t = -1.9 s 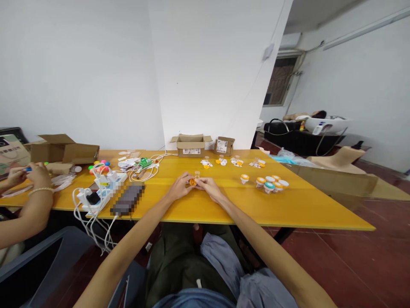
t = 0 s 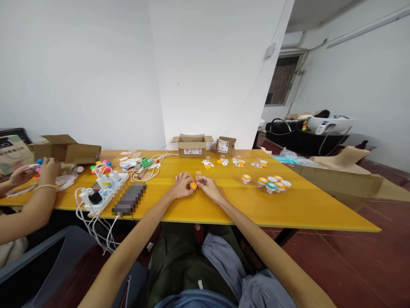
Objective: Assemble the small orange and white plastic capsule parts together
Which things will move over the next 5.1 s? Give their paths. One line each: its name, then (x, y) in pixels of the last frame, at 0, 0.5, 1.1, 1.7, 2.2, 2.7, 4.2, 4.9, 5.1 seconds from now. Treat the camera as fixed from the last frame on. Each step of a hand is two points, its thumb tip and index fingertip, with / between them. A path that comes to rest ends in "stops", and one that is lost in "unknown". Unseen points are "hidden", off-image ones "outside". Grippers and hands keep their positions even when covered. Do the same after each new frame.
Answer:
small white plastic part: hidden hidden hidden hidden (185, 176) (185, 176) (194, 178) stops
left hand: (193, 190)/(194, 187) (193, 192)/(193, 185) (188, 183)/(188, 184) (193, 178)/(192, 180) (181, 173)/(184, 172) (181, 179)/(183, 181) (196, 180)/(192, 177) stops
right hand: (195, 185)/(194, 182) (202, 178)/(201, 179) (201, 179)/(200, 179) (194, 180)/(193, 180) (197, 177)/(198, 180) (197, 176)/(200, 180) (195, 178)/(194, 182) stops

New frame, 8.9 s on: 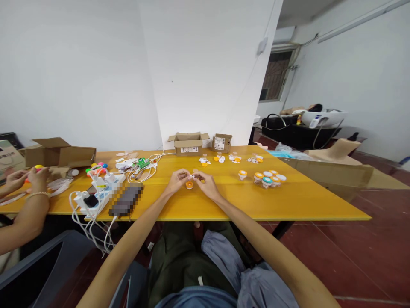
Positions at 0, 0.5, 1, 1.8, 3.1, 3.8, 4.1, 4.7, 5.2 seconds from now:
left hand: (192, 177)/(190, 177) (193, 178)/(190, 176) (186, 172)/(186, 172) (182, 178)/(186, 178) (191, 175)/(189, 175) (191, 176)/(190, 176) (191, 175)/(190, 176) (191, 175)/(190, 178) (193, 179)/(192, 176)

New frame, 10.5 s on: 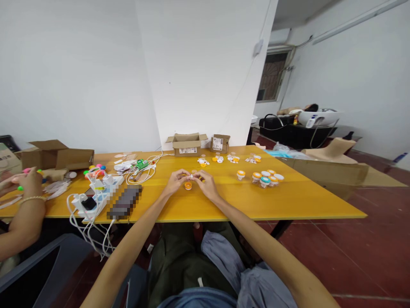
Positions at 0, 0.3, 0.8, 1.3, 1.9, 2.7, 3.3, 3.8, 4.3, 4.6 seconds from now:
left hand: (191, 178)/(190, 177) (191, 178)/(189, 178) (192, 179)/(190, 177) (184, 171)/(181, 178) (195, 180)/(193, 180) (191, 177)/(191, 177) (192, 178)/(191, 177) (191, 188)/(189, 181) (193, 189)/(190, 187) (193, 189)/(190, 188)

